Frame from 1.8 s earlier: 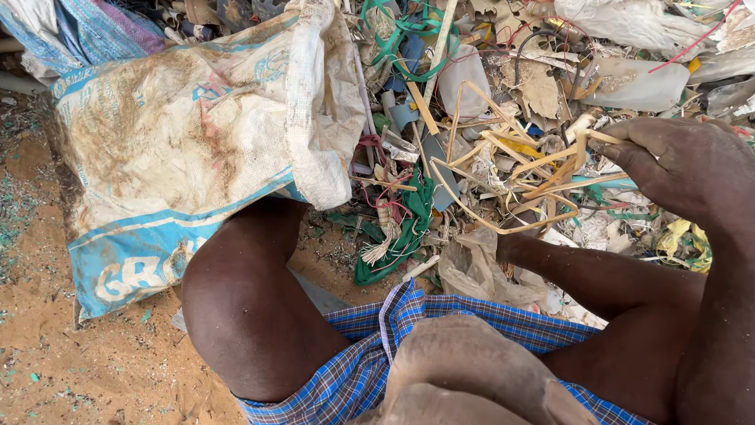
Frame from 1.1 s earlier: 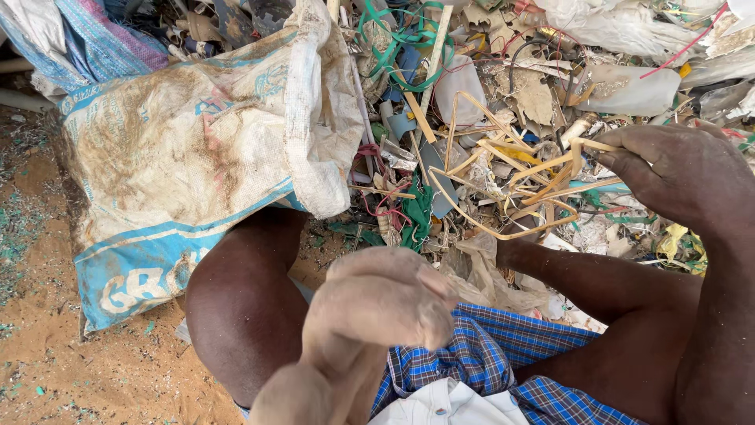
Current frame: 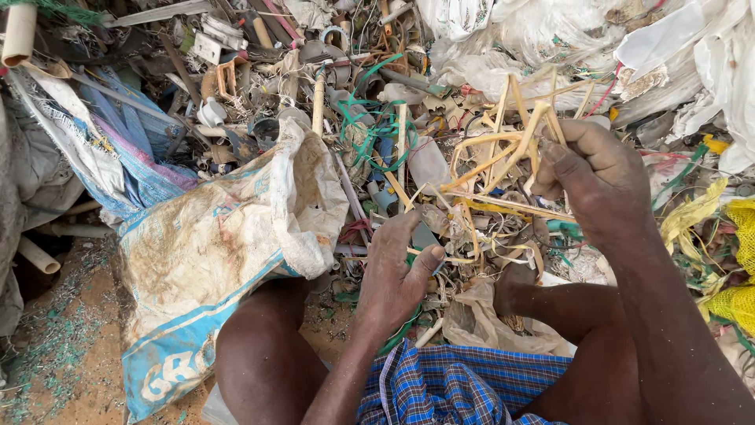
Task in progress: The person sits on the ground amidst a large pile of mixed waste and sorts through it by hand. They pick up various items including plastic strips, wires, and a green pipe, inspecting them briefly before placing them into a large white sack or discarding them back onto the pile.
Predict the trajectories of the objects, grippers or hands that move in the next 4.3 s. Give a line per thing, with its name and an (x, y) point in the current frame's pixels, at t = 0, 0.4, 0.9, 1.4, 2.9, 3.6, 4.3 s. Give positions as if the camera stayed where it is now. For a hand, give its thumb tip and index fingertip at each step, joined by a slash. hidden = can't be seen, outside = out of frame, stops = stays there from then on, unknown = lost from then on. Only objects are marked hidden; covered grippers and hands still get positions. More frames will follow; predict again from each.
tangled tan plastic strapping: (505, 159) (429, 202) (408, 203) (361, 204) (409, 234) (395, 219) (414, 241)
left hand: (442, 253)/(416, 214) (438, 243)/(412, 184) (363, 204)/(360, 184) (289, 186)/(301, 174) (319, 202)/(296, 178) (426, 221)/(425, 201) (432, 248)/(435, 230)
right hand: (554, 149)/(541, 135) (457, 201)/(441, 181) (409, 252)/(395, 220) (474, 200)/(466, 180) (465, 231)/(451, 211) (445, 209)/(440, 187) (476, 215)/(468, 209)

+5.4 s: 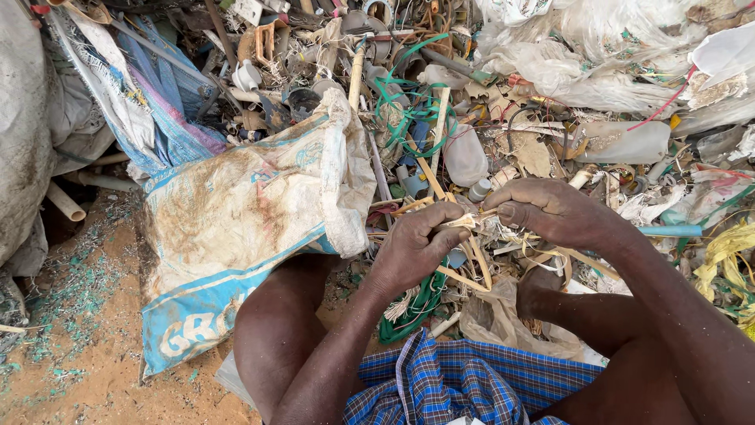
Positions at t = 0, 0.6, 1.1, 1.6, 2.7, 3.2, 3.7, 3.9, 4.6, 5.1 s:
tangled tan plastic strapping: (454, 236) (438, 245) (435, 258) (443, 281) (439, 225) (431, 213) (434, 226) (457, 243) (435, 259) (411, 280)
left hand: (465, 235)/(464, 216) (461, 231)/(465, 208) (467, 240)/(467, 220) (469, 250)/(470, 240) (423, 183)/(419, 176) (405, 176)/(402, 169) (440, 197)/(438, 200) (470, 223)/(464, 234) (463, 229)/(461, 216) (452, 240)/(456, 235)
right hand: (503, 217)/(489, 209) (489, 239)/(478, 217) (492, 237)/(485, 214) (481, 253)/(477, 230) (537, 235)/(529, 197) (558, 203)/(540, 185) (590, 190)/(565, 187) (633, 129)/(609, 141) (574, 140)/(540, 153) (497, 234)/(488, 208)

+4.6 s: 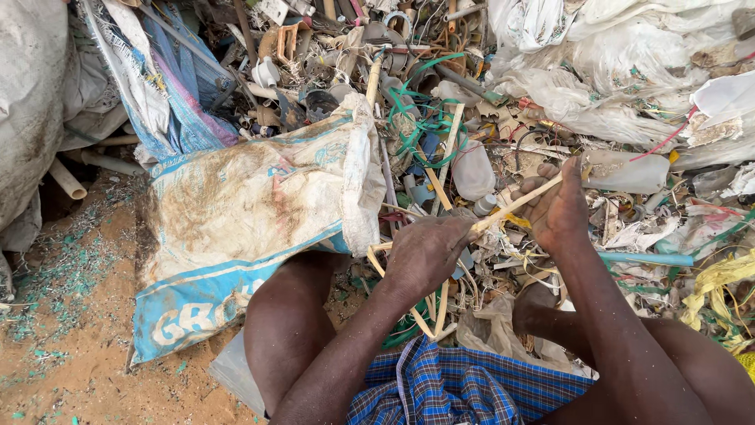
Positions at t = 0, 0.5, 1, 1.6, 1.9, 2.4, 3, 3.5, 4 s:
tangled tan plastic strapping: (439, 266) (413, 285) (408, 282) (404, 293) (406, 287) (409, 297) (405, 287) (405, 235) (418, 236)
short bent tan plastic strip: hidden hidden hidden hidden hidden hidden (476, 289) (546, 198) (568, 232)
left hand: (473, 236)/(471, 224) (460, 247)/(464, 242) (446, 234)/(450, 231) (464, 243)/(462, 232) (458, 232)/(458, 220) (468, 250)/(469, 227) (403, 216)/(410, 210) (475, 252)/(469, 256) (505, 253)/(488, 222)
right hand: (579, 161)/(546, 171) (508, 243)/(500, 217) (481, 234)/(478, 218) (480, 240)/(475, 225) (478, 233)/(477, 215) (484, 246)/(478, 226) (542, 245)/(511, 252) (579, 175)/(570, 163) (645, 167)/(618, 161)

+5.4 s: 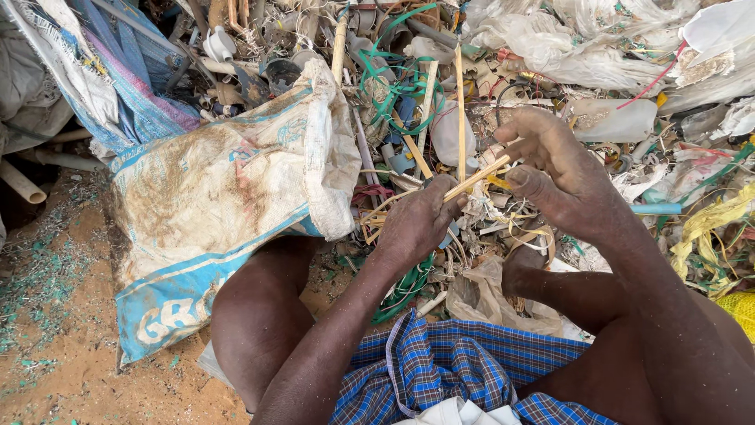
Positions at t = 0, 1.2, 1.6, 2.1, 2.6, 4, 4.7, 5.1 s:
short bent tan plastic strip: (470, 181) (547, 146) (553, 126) (333, 139) hidden hidden hidden hidden
white sack with blue print: (226, 203) (225, 208) (217, 211) (229, 206) (232, 199) (236, 186) (203, 217) (202, 228)
dark cable tangled with thin red wire: (511, 94) (511, 94) (511, 94) (511, 94) (511, 94) (542, 129) (532, 151) (491, 160)
left hand: (464, 204)/(451, 193) (353, 172)/(321, 116) (302, 177)/(279, 132) (277, 183)/(245, 139) (286, 200)/(260, 157) (329, 199)/(322, 163) (329, 194)/(325, 166) (341, 199)/(332, 175)
right hand: (515, 175)/(515, 115) (643, 86)/(659, 62) (674, 84)/(708, 49) (384, 85)/(399, 69) (457, 179)/(457, 185) (574, 167)/(574, 161) (601, 174)/(591, 172) (550, 170)/(537, 176)

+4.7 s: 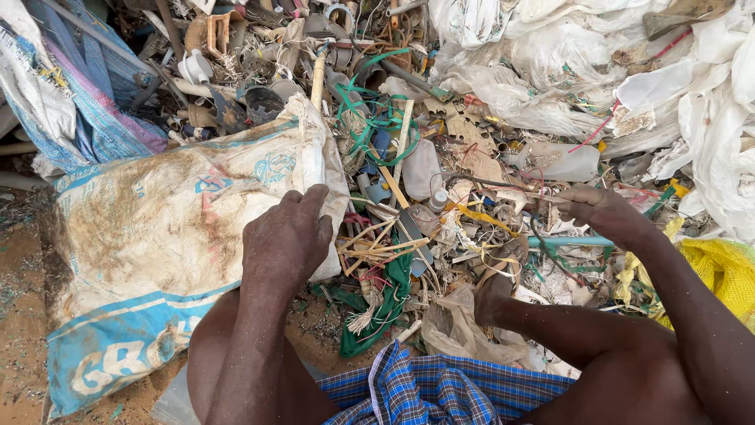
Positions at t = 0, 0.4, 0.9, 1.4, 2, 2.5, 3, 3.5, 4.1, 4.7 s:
white sack with blue print: (189, 242) (186, 254) (191, 250) (191, 250) (191, 250) (191, 250) (215, 245) (196, 248) stops
dark cable tangled with thin red wire: (510, 184) (481, 191) (483, 189) (439, 214) (469, 172) (564, 191) (583, 206) (634, 188) (564, 225) (563, 200)
left hand: (324, 220)/(319, 193) (334, 225)/(324, 201) (363, 221)/(348, 179) (439, 230)/(440, 213) (394, 196)/(394, 190) (359, 186)/(353, 173) (349, 186)/(347, 184) (436, 230)/(431, 178) (527, 246)/(511, 178) (520, 210)/(514, 185)
right hand: (563, 207)/(554, 204) (523, 202)/(511, 207) (486, 207)/(470, 210) (452, 224)/(432, 212) (497, 164)/(486, 167) (635, 153)/(625, 154) (625, 169)/(616, 168) (636, 168)/(623, 163) (527, 205)/(511, 195) (525, 180)/(514, 172)

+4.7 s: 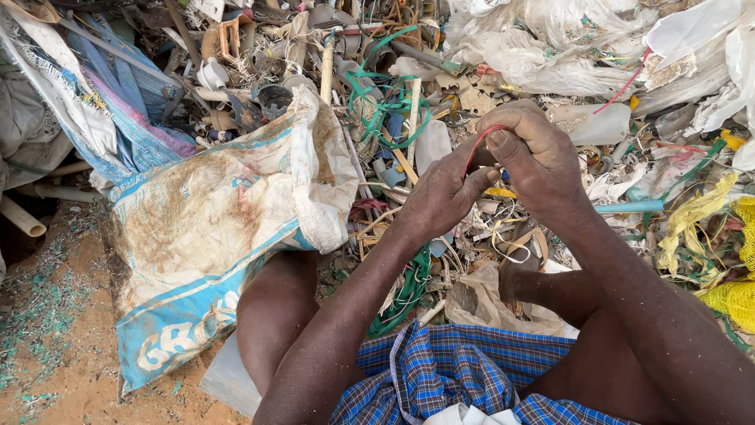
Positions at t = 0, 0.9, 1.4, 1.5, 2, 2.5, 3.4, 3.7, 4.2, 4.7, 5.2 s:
dark cable tangled with thin red wire: (481, 144) (470, 137) (413, 124) (398, 138) (336, 156) (331, 178) (426, 166) (427, 159) (432, 145) (431, 136) (436, 138)
left hand: (495, 168)/(491, 145) (493, 144)/(496, 147) (387, 84)/(415, 83) (335, 65)/(365, 57) (193, 59)/(208, 38) (189, 66)/(187, 55) (444, 182)/(451, 150) (432, 170)/(440, 141) (435, 159)/(431, 154) (411, 148)/(416, 131) (418, 153)/(419, 138)
right hand: (490, 136)/(482, 130) (520, 120)/(485, 99) (442, 165)/(425, 169) (442, 172)/(423, 187) (459, 189)/(437, 198) (450, 229)/(433, 196) (471, 172)/(469, 160) (485, 164)/(481, 152) (499, 165)/(492, 147) (519, 149)/(508, 125) (524, 125)/(519, 114)

